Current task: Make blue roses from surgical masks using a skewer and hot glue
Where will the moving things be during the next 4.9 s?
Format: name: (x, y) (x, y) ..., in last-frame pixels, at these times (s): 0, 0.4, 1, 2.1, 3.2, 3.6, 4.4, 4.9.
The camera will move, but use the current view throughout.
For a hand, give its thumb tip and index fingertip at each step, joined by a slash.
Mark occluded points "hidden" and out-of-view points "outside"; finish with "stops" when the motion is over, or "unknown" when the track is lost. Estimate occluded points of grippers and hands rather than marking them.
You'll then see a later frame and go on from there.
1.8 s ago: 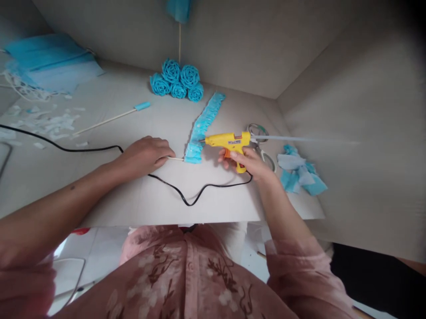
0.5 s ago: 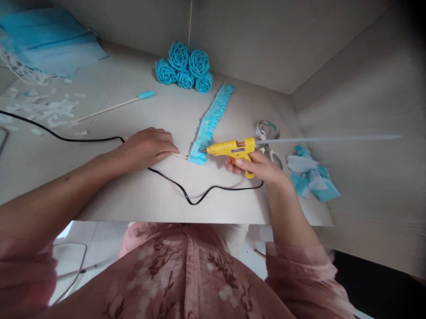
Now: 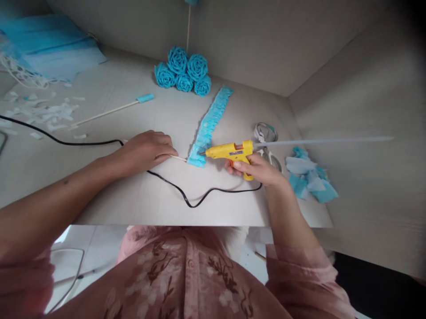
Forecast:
yellow hot glue gun: (235, 153) (239, 149) (267, 128) (250, 130) (284, 125) (274, 119) (239, 125) (220, 104)
left hand: (172, 152)/(176, 158) (172, 153)/(175, 159) (173, 155)/(174, 158) (298, 190)/(282, 200) (258, 225)/(237, 237) (230, 177)/(227, 177) (235, 151)/(229, 149) (222, 132)/(216, 127)
right hand: (231, 164)/(227, 169) (236, 159)/(229, 165) (254, 136)/(246, 137) (243, 144)/(246, 128) (276, 138)/(256, 135) (264, 129)/(250, 120) (229, 136)/(209, 142) (248, 133)/(249, 123)

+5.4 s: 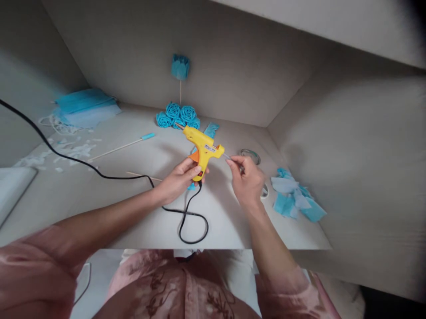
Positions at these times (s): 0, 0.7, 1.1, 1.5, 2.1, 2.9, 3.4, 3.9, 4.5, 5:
yellow hot glue gun: (203, 146) (205, 147) (203, 144) (226, 158) (217, 187) (215, 185) (217, 181) (223, 162) (222, 155) (227, 155)
left hand: (206, 167)/(203, 167) (206, 167)/(203, 168) (205, 165)/(205, 164) (213, 189)/(211, 191) (163, 180)/(163, 180) (162, 177)/(163, 181) (162, 177)/(164, 181) (165, 177)/(166, 180) stops
right hand: (230, 159)/(229, 161) (230, 158)/(228, 160) (219, 168)/(210, 169) (220, 164)/(209, 164) (209, 190)/(211, 201) (207, 190)/(208, 200) (212, 188)/(222, 197) (221, 157)/(216, 162) (217, 157)/(212, 158) (216, 162)/(214, 160)

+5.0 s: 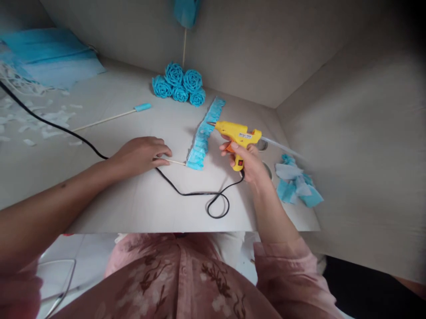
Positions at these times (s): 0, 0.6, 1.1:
yellow hot glue gun: (239, 136) (230, 153) (234, 147)
right hand: (227, 144)/(222, 141) (225, 159)/(223, 167) (229, 152)/(225, 161)

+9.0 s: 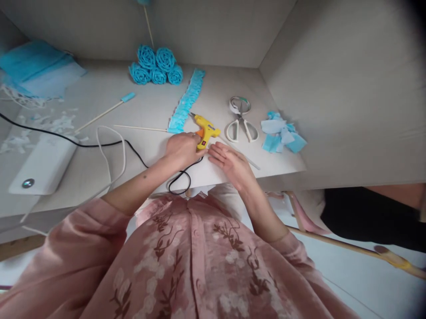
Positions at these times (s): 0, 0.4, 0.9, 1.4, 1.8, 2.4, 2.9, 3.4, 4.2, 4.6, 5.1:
yellow hot glue gun: (207, 129) (208, 129) (225, 117) (218, 105) (218, 115) (213, 122) (212, 126) (210, 127) (218, 123) (212, 125) (221, 112)
blue rose on a long skewer: (143, 2) (143, 2) (143, 2) (143, 2) (143, 2) (143, 2) (143, 2) (143, 2) (143, 2) (143, 2) (121, 33)
left hand: (205, 148)/(197, 146) (203, 142)/(198, 145) (193, 105)/(189, 124) unknown
right hand: (221, 147)/(216, 145) (214, 141)/(209, 140) (219, 113)/(212, 115) (213, 98)/(206, 108) (205, 116)/(206, 120) (198, 122)/(201, 130) (199, 124)/(202, 136) (196, 126)/(200, 136) (204, 123)/(207, 134) (200, 123)/(203, 134) (211, 108)/(209, 120)

